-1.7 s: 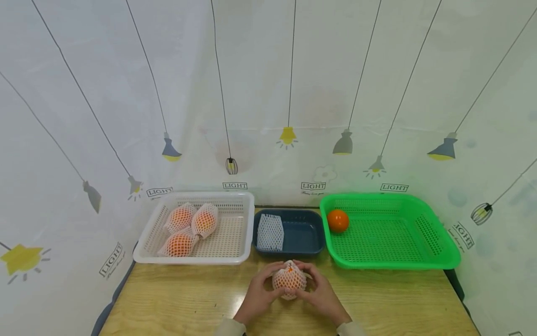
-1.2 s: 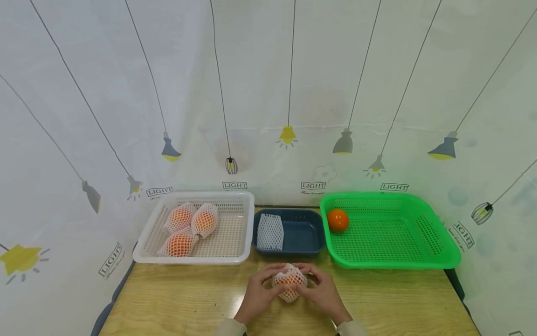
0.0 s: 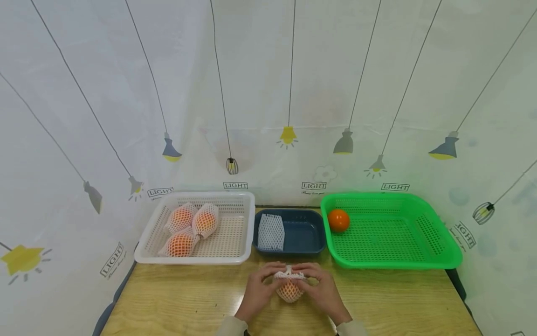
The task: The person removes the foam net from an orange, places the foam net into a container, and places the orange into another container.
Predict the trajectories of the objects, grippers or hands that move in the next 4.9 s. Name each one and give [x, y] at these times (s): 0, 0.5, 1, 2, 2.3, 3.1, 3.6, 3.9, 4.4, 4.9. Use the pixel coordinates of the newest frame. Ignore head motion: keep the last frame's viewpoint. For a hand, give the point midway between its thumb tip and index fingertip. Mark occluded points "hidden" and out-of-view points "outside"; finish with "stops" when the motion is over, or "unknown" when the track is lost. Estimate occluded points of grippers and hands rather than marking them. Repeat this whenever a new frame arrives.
white foam net: [289, 283] [290, 284] [290, 284] [289, 285] [289, 285] [289, 282] [291, 282] [292, 283] [287, 268] [280, 238]
left hand: [287, 268] [283, 267] [286, 269] [285, 268] [287, 270] [286, 270] [285, 268] [286, 270] [282, 255] [276, 227]

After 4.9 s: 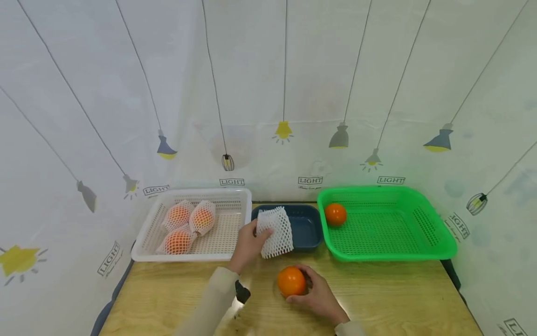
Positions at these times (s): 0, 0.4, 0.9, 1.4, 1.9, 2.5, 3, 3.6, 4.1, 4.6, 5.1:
orange: [291, 282] [291, 282] [291, 281] [291, 282] [291, 282] [302, 267] [322, 243] [347, 217] [360, 206] [363, 203] [357, 208]
white foam net: [275, 232] [273, 214] [272, 217] [272, 220] [266, 221] stops
left hand: [273, 223] [271, 205] [271, 207] [271, 205] [275, 201] [285, 200] [300, 211] [326, 237] [339, 250] stops
right hand: [290, 275] [290, 275] [291, 275] [291, 275] [290, 275] [301, 262] [319, 238] [344, 213] [357, 202] [360, 201] [356, 206]

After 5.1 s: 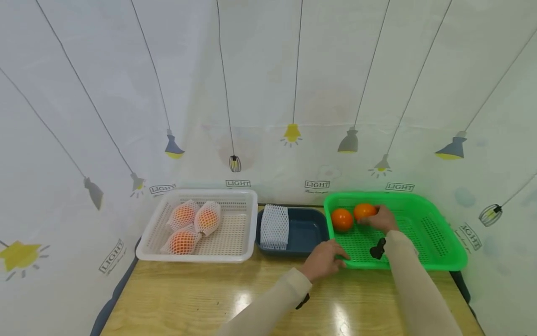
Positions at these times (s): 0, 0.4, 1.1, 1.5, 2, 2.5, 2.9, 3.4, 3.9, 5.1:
left hand: [345, 257] [345, 256] [345, 257] [345, 257] [345, 257] [345, 258] [345, 258] [335, 252] [306, 230] [245, 198]
right hand: [363, 212] [361, 214] [362, 216] [361, 212] [363, 206] [365, 204] [362, 203] [353, 212] [342, 232] [334, 251]

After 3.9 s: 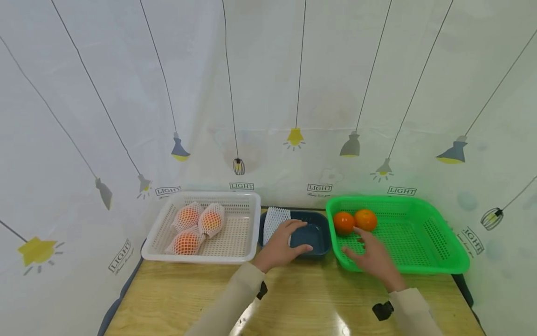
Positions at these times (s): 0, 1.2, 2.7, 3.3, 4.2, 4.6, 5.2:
orange: [211, 221] [211, 221] [213, 221] [218, 216] [241, 205] [260, 215] [271, 235]
white foam net: [211, 220] [211, 220] [214, 221] [218, 215] [242, 204] [261, 213] [273, 234]
left hand: [308, 231] [249, 200] [221, 217] [228, 211] [248, 202] [265, 211] [277, 231]
right hand: [344, 234] [336, 253] stops

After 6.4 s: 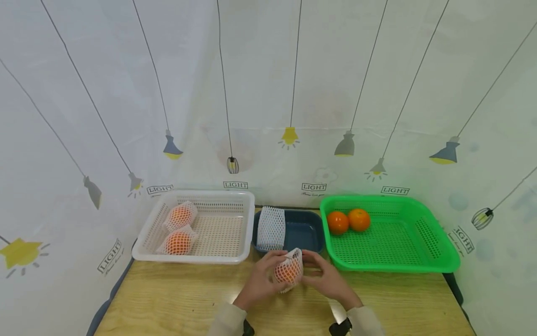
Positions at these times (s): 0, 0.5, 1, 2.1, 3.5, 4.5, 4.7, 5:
orange: [288, 272] [289, 276] [286, 278] [288, 285] stops
right hand: [298, 257] [292, 266] [289, 270] [292, 265] [294, 264] [290, 277] stops

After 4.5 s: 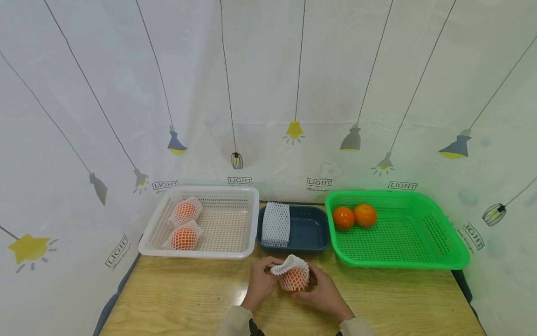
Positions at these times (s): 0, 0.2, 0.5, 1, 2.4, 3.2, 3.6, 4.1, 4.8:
orange: [294, 278] [294, 278] [294, 279] [295, 279] [297, 280] [300, 276] [309, 262] [332, 238] [363, 216]
white foam net: [293, 273] [293, 273] [291, 267] [292, 246] [300, 229] stops
left hand: [285, 263] [286, 262] [287, 257] [288, 236] [300, 217] [302, 211] [302, 210] [316, 227] [342, 251]
right hand: [295, 273] [294, 272] [295, 272] [295, 272] [297, 273] [300, 270] [310, 256] [331, 234] [361, 212]

